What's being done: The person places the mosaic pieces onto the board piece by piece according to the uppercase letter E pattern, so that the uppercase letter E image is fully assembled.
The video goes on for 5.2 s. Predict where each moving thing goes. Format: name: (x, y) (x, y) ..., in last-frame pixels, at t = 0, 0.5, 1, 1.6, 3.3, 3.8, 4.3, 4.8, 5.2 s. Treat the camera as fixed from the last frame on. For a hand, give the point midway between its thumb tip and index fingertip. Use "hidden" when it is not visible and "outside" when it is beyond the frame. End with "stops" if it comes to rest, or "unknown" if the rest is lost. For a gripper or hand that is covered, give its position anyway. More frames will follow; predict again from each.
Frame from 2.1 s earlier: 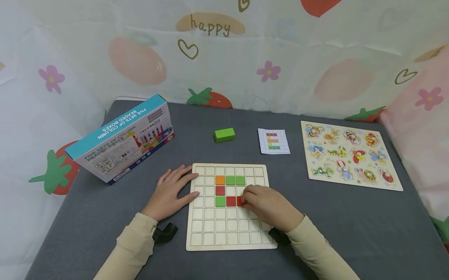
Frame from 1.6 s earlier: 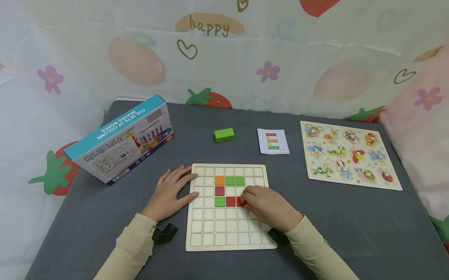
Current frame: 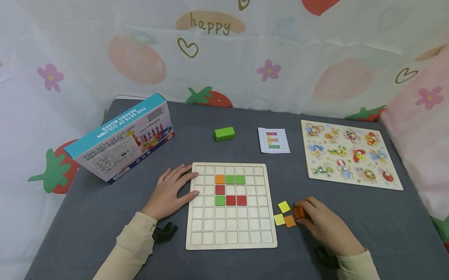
orange square tile: (299, 212) (298, 211) (276, 205) (242, 209) (220, 212) stops
right hand: (288, 209) (291, 209) (272, 206) (240, 209) (218, 208) (219, 208) (254, 199) (276, 205) (273, 202)

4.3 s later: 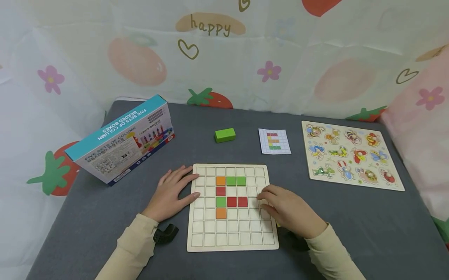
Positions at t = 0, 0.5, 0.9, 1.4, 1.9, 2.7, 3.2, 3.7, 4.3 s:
yellow square tile: (285, 208) (285, 209) (283, 205) (278, 202) (251, 212) (225, 226) (221, 226) stops
right hand: (255, 200) (277, 206) (274, 203) (272, 203) (249, 212) (224, 223) stops

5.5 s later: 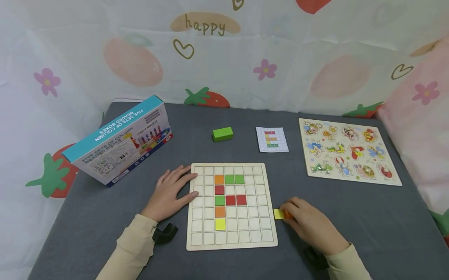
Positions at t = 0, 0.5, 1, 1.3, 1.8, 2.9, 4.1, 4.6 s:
orange square tile: (288, 215) (288, 212) (288, 211) (271, 210) (247, 218) (231, 224) stops
right hand: (275, 212) (279, 209) (281, 208) (266, 210) (243, 216) (230, 221) (262, 209) (272, 209)

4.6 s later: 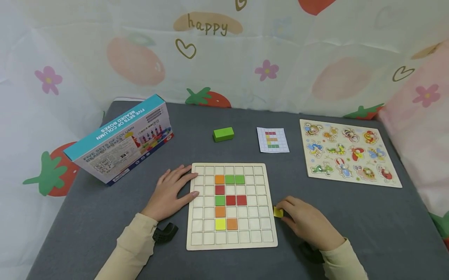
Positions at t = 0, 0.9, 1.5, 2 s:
yellow square tile: (279, 212) (273, 208) (252, 219) (245, 224)
right hand: (272, 209) (267, 207) (248, 216) (242, 220)

